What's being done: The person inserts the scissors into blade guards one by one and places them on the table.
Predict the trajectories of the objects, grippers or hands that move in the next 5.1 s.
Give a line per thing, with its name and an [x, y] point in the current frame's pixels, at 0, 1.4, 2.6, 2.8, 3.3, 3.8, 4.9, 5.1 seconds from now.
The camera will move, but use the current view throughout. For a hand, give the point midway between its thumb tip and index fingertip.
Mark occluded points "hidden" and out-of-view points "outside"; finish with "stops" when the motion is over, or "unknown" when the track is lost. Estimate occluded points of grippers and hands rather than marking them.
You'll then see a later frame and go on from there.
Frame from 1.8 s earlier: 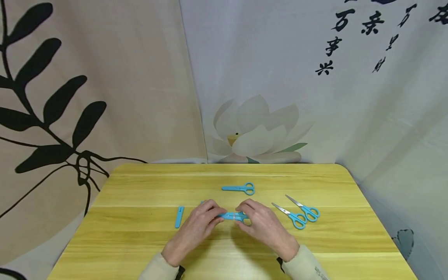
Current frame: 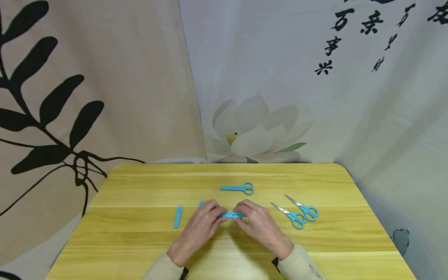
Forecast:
blue-handled scissors: [239, 215] [243, 202] stops
blue blade guard: [227, 215] [228, 203] stops
left hand: [223, 217] [192, 207] [177, 209] [175, 209] [174, 209] stops
right hand: [230, 217] [235, 203] [238, 198] [243, 197] [264, 197] [282, 204] stops

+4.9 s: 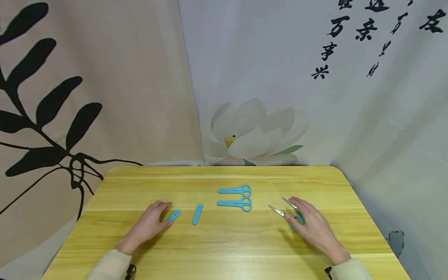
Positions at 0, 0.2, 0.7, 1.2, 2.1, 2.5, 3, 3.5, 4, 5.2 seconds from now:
blue-handled scissors: [286, 217] [286, 217] [286, 217] [286, 217] [289, 217] [289, 215] [287, 218] [279, 217] [268, 216] [247, 220]
blue blade guard: [174, 217] [174, 216] [174, 214] [174, 214] [176, 214] [179, 216] [180, 218] [188, 221] [198, 218] [215, 218]
left hand: [168, 213] [169, 212] [172, 216] [171, 215] [175, 215] [179, 216] [181, 218] [188, 221] [198, 219] [212, 218]
right hand: [283, 207] [282, 207] [286, 209] [286, 211] [279, 215] [281, 218] [281, 219] [272, 218] [262, 218] [245, 222]

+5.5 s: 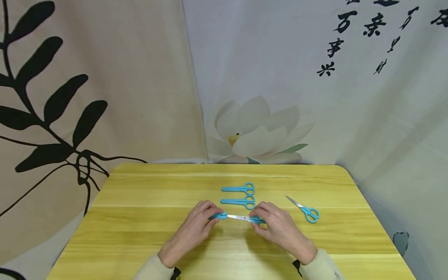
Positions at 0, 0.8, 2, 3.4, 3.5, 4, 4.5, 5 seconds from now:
blue-handled scissors: [250, 219] [247, 216] [243, 215] stops
blue blade guard: [218, 215] [224, 216] [227, 214] stops
right hand: [248, 221] [242, 218] [238, 217] stops

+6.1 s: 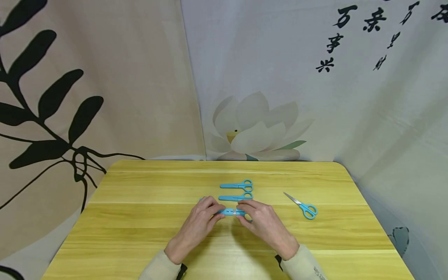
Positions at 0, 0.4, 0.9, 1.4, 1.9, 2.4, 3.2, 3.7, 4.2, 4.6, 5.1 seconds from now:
left hand: [222, 214] [222, 214] [222, 213] [224, 215] [224, 220] [216, 211] [193, 207] unknown
right hand: [233, 213] [232, 213] [230, 213] [231, 214] [233, 220] [236, 218] [234, 216] [235, 214] [240, 210] [261, 202] [291, 197]

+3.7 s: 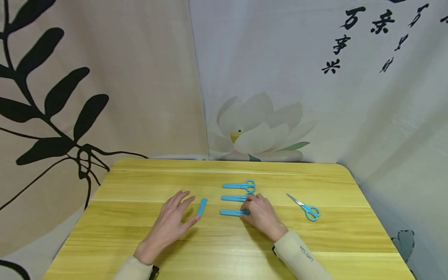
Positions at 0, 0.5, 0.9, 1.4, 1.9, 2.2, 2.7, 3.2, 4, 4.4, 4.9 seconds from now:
right hand: [237, 214] [242, 210] [264, 203] [293, 198] [296, 203] [298, 207] [299, 209] [299, 209] [300, 210] [300, 208] [295, 207]

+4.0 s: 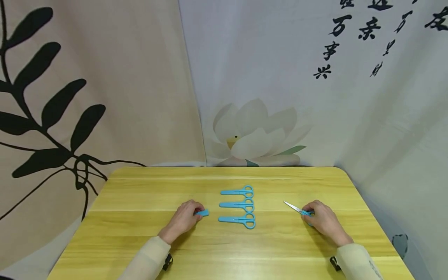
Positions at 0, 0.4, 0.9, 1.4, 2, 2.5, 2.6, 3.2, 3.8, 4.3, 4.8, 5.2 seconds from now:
blue-handled scissors: [302, 212] [301, 211] [296, 210] [286, 209] [272, 208] [262, 210] [259, 211] [245, 212] [243, 213] [242, 214] [240, 213] [238, 213]
blue blade guard: [202, 213] [202, 213] [205, 212] [207, 212] [208, 214] [211, 215] [212, 215] [212, 211] stops
left hand: [199, 215] [200, 214] [203, 212] [205, 214] [206, 215] [208, 216] [209, 216] [209, 211] stops
right hand: [298, 214] [298, 213] [293, 211] [282, 210] [268, 210] [257, 212] [254, 213] [242, 214] [240, 215] [239, 215] [236, 214] [234, 214]

